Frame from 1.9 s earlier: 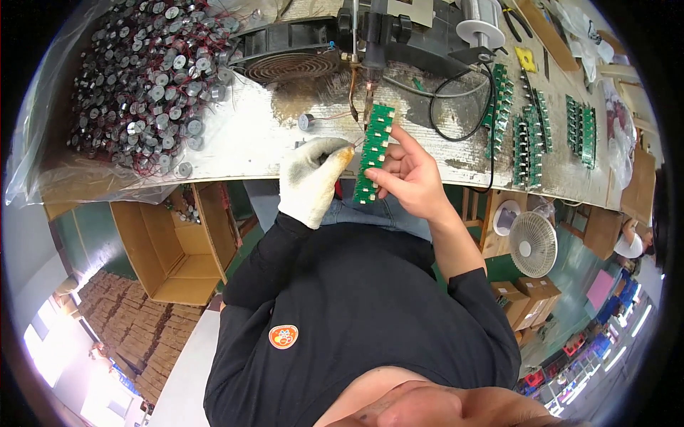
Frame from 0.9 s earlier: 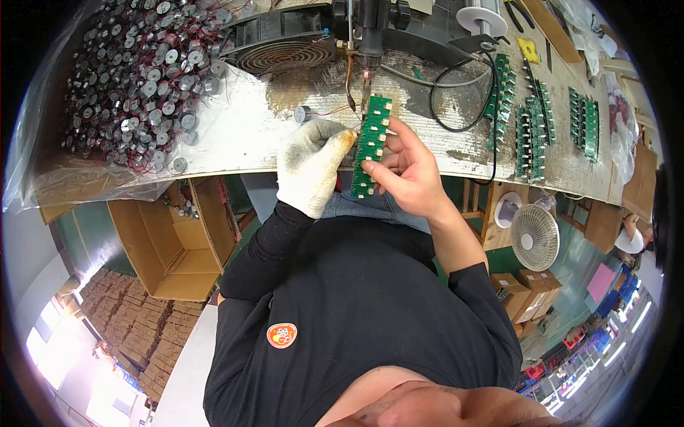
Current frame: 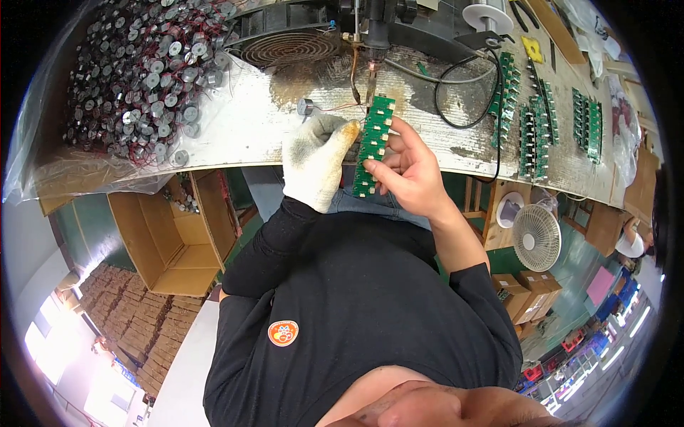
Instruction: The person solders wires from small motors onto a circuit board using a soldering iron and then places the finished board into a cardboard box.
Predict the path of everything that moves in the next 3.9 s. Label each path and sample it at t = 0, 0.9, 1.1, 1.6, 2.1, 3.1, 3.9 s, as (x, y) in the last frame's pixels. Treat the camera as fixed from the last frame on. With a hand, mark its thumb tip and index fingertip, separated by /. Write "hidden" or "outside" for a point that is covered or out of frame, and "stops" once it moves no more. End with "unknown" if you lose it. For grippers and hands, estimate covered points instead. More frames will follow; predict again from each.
green circuit board strip: (373, 146) (383, 137) (386, 132) (385, 133) (384, 133) (378, 132) (377, 131)
small silver wired motor: hidden hidden hidden (221, 63) (273, 111) (302, 124) (309, 129)
left hand: (350, 126)/(353, 128) (320, 131)/(301, 112) (222, 102)/(204, 99) (212, 72)/(204, 75) (301, 140)/(296, 134) (353, 147)/(351, 143) (358, 148)/(357, 146)
right hand: (371, 166)/(378, 122) (380, 156)/(394, 113) (382, 150)/(395, 107) unknown

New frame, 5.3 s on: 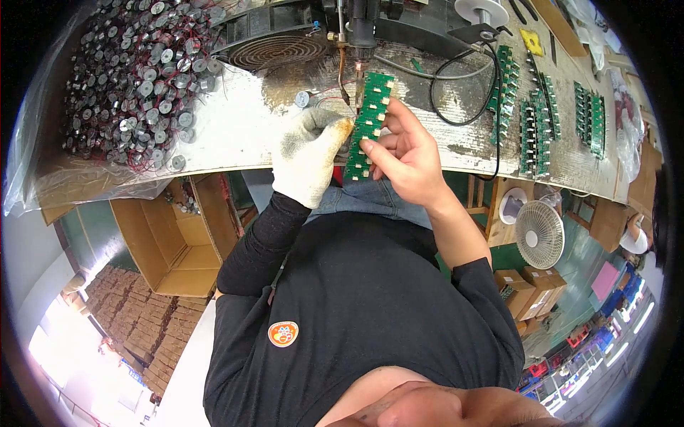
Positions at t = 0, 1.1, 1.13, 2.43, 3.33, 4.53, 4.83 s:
green circuit board strip: (369, 126) (369, 131) (368, 131) (368, 132) (367, 133) (379, 114) (379, 113)
small silver wired motor: (302, 98) (303, 98) (303, 98) (302, 99) (302, 99) (307, 81) (308, 80)
small silver wired motor: hidden hidden hidden hidden (296, 122) (297, 93) (297, 91)
left hand: (344, 123)/(346, 122) (341, 120)/(345, 117) (342, 118)/(345, 116) (341, 122)/(343, 115) (341, 125)/(342, 121) (213, 81)/(201, 78) (218, 58)/(195, 59)
right hand: (368, 146)/(375, 99) (367, 150)/(376, 105) (367, 150)/(377, 105) (366, 153)/(376, 105) (364, 154)/(375, 110) (374, 135)/(391, 89) (375, 135)/(392, 88)

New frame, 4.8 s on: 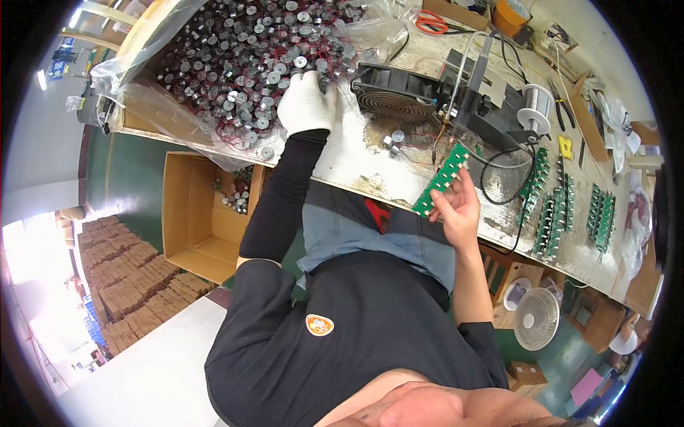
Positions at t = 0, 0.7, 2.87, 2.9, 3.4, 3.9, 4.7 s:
small silver wired motor: (324, 81) hidden hidden hidden (400, 159) stops
left hand: (335, 87)/(316, 77) (332, 149)/(324, 145) (400, 182)/(401, 181) (404, 186)/(405, 185) (408, 185)/(408, 182) (415, 179)/(416, 180) (416, 178)/(411, 178)

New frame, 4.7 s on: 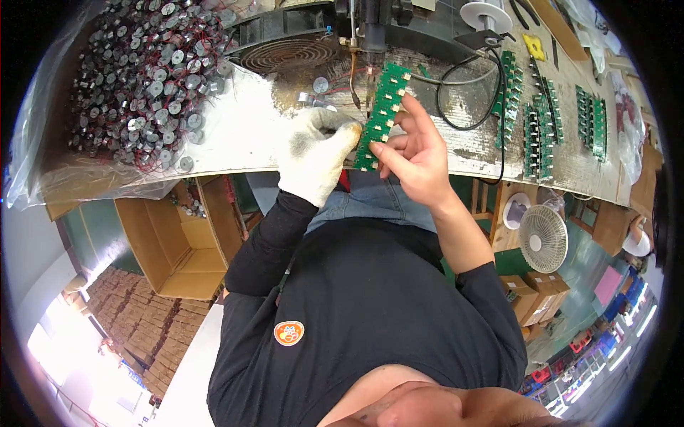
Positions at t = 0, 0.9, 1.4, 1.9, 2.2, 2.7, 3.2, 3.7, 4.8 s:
small silver wired motor: hidden hidden hidden hidden hidden hidden (233, 127) hidden (274, 144)
left hand: (351, 128)/(347, 129) (348, 125)/(357, 124) (348, 122)/(356, 122) (347, 124)/(354, 126) (324, 130)/(313, 108) (244, 68)/(228, 63) (254, 117)/(245, 115) (263, 125)/(245, 126) (265, 126)/(260, 115)
right hand: (379, 149)/(399, 92) (376, 155)/(393, 99) (378, 152)/(395, 96) (376, 152)/(393, 98) (385, 144)/(406, 94) (388, 136)/(410, 90) (382, 139)/(403, 91) (381, 139)/(401, 91) (376, 150)/(401, 91)

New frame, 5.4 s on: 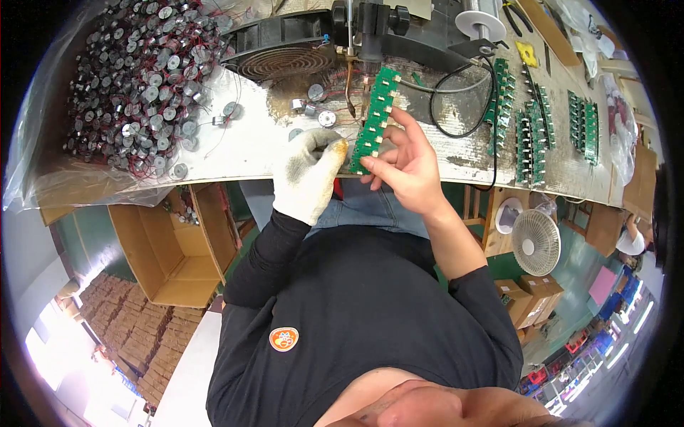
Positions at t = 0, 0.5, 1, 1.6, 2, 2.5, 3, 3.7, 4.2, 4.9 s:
green circuit board strip: (375, 120) (380, 113) (381, 110) (380, 114) (379, 113) (380, 117) (383, 111) (382, 111) (379, 110) (385, 101)
small silver wired motor: (315, 93) (317, 92) (326, 88) stops
small silver wired motor: (218, 121) (218, 121) (218, 121) (218, 121) (218, 121) (218, 121) (218, 121) (229, 126) (261, 145) hidden
left hand: (337, 145)/(336, 142) (344, 141)/(344, 143) (343, 138)/(343, 140) (345, 139)/(343, 141) (344, 134)/(340, 139) (346, 137)/(342, 138) (248, 128)/(228, 125) (224, 107)/(221, 97) (310, 150)/(311, 142) (346, 140)/(348, 141)
right hand: (370, 162)/(387, 108) (375, 157)/(391, 101) (374, 155)/(392, 99) (373, 158)/(391, 103) (373, 158)/(390, 104) (372, 160)/(391, 106) (376, 152)/(394, 101) (376, 149)/(392, 99) (375, 150)/(390, 99) (379, 145)/(397, 92)

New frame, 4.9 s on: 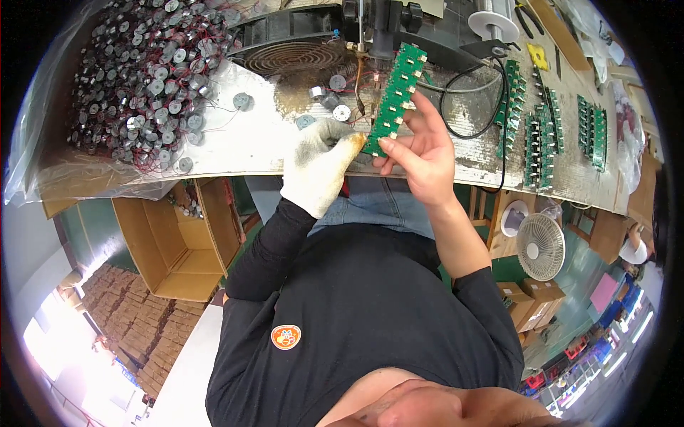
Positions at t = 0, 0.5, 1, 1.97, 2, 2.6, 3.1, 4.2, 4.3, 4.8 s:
small silver wired motor: (338, 82) (346, 76) stops
small silver wired motor: (243, 101) (243, 101) (243, 101) (243, 101) (243, 101) (243, 101) (243, 101) (224, 95) (224, 107) hidden
left hand: (354, 138)/(356, 139) (352, 134)/(351, 135) (353, 138)/(354, 138) (352, 128)/(354, 130) (352, 128)/(354, 130) (352, 134)/(353, 134) (275, 128)/(257, 123) (240, 84)/(229, 85) (241, 94)/(230, 96) (252, 118)/(245, 110)

